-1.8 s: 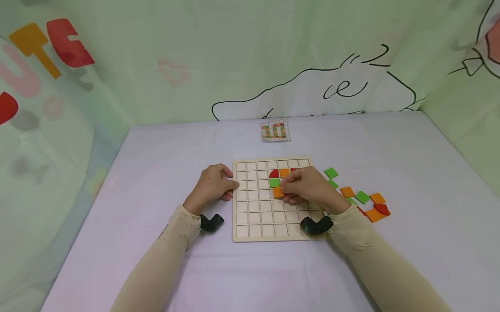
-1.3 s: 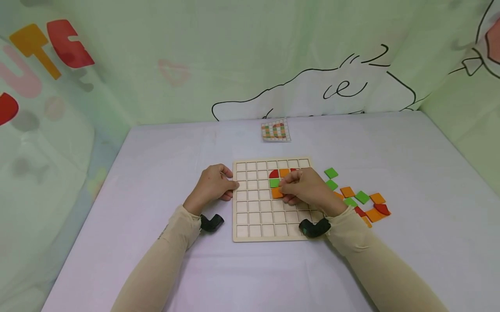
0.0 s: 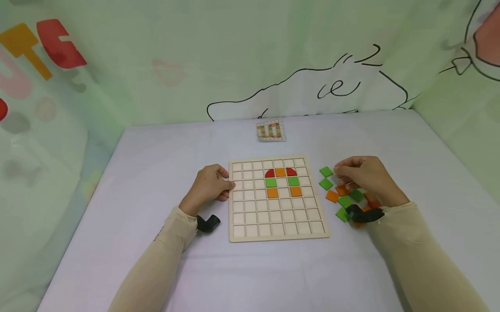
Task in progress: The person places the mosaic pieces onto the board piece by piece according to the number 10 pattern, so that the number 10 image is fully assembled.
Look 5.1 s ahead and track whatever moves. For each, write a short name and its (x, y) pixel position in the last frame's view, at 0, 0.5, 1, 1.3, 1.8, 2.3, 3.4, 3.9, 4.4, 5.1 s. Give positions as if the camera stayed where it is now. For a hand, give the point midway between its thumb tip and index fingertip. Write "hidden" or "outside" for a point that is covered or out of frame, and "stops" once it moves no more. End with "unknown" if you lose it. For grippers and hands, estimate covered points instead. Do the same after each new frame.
green square tile: (326, 172) (325, 172) (325, 170) (325, 172) (305, 192) (299, 200) stops
green square tile: (326, 184) (326, 184) (326, 184) (326, 184) hidden hidden (324, 183) (315, 184) (284, 199) (274, 203)
right hand: (344, 169) (337, 173) (335, 170) (332, 169) (317, 189) (311, 197) (334, 183) (324, 180) (296, 194) (287, 199)

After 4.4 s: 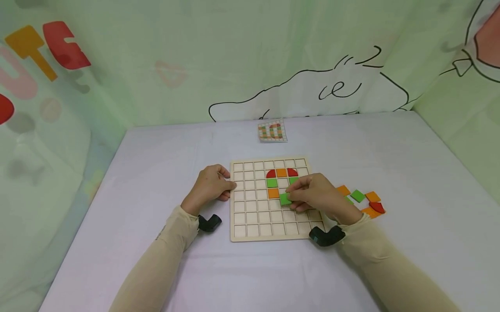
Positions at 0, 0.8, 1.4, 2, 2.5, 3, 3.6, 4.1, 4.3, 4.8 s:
green square tile: (285, 199) (275, 203) stops
orange square tile: (343, 190) (343, 190) (342, 190) (341, 190) (340, 193) (305, 208) (289, 214) stops
right hand: (297, 194) (288, 199) (311, 191) (349, 189) (349, 190) (318, 203) (301, 212) (301, 213) (302, 213) (344, 204)

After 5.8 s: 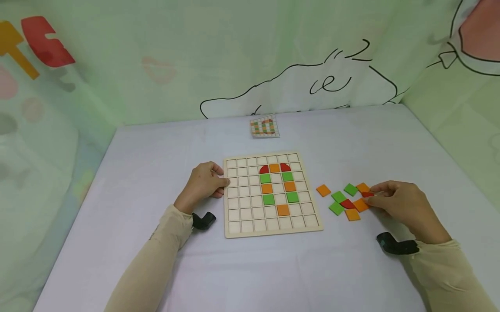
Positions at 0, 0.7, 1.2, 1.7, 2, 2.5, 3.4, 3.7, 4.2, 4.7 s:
red quarter-circle tile: (368, 195) (368, 194) (370, 198) (387, 229) (388, 227) (367, 209) (305, 201) (301, 200) (298, 208) (295, 208)
right hand: (377, 196) (376, 195) (377, 196) (389, 212) (395, 227) (370, 214) (315, 204) (313, 201) (311, 204) (308, 204)

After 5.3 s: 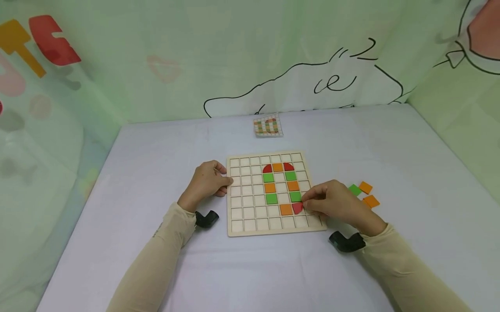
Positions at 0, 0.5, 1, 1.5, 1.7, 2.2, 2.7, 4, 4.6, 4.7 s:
red quarter-circle tile: (350, 204) (350, 204) (349, 203) (348, 203) (346, 201) (318, 200) (300, 199) (274, 209) stops
right hand: (314, 204) (347, 191) (360, 207) (358, 206) (356, 205) (330, 199) (312, 198) (286, 207) (286, 208) (291, 204)

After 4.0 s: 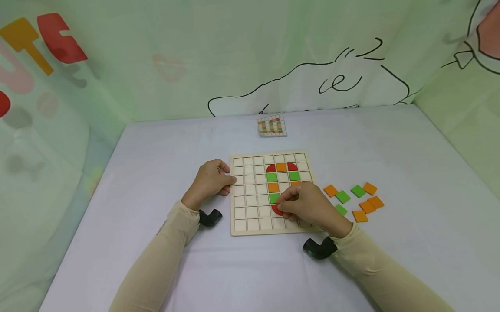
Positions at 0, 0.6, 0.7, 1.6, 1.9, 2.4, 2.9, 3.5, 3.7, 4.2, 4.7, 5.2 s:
orange square tile: (330, 191) (330, 191) (330, 191) (325, 188) (312, 178) (259, 168) (242, 167) (239, 170) stops
green square tile: (343, 197) (343, 197) (343, 197) (343, 197) (343, 197) (343, 197) (343, 197) (343, 197) (343, 197) (343, 197) (340, 196) (328, 186)
right hand: (289, 207) (290, 208) (295, 204) (334, 189) (321, 176) (272, 164) (255, 162) (254, 163) (267, 159) (350, 175) (351, 198) (339, 181)

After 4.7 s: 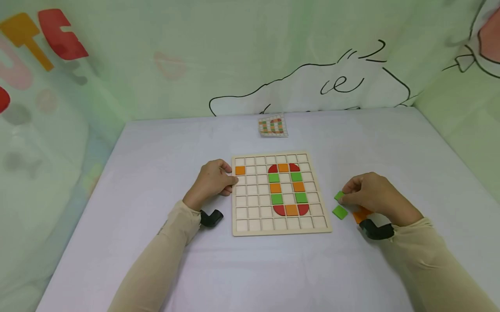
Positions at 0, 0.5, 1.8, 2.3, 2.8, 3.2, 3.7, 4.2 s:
green square tile: (341, 197) (329, 187) (254, 168) stops
orange square tile: (371, 190) (371, 190) (371, 190) (371, 190) (371, 190) (371, 190) (370, 190) (360, 178)
right hand: (352, 199) (340, 182) (267, 163) (266, 164) (298, 162) (370, 181) (381, 191) (372, 177)

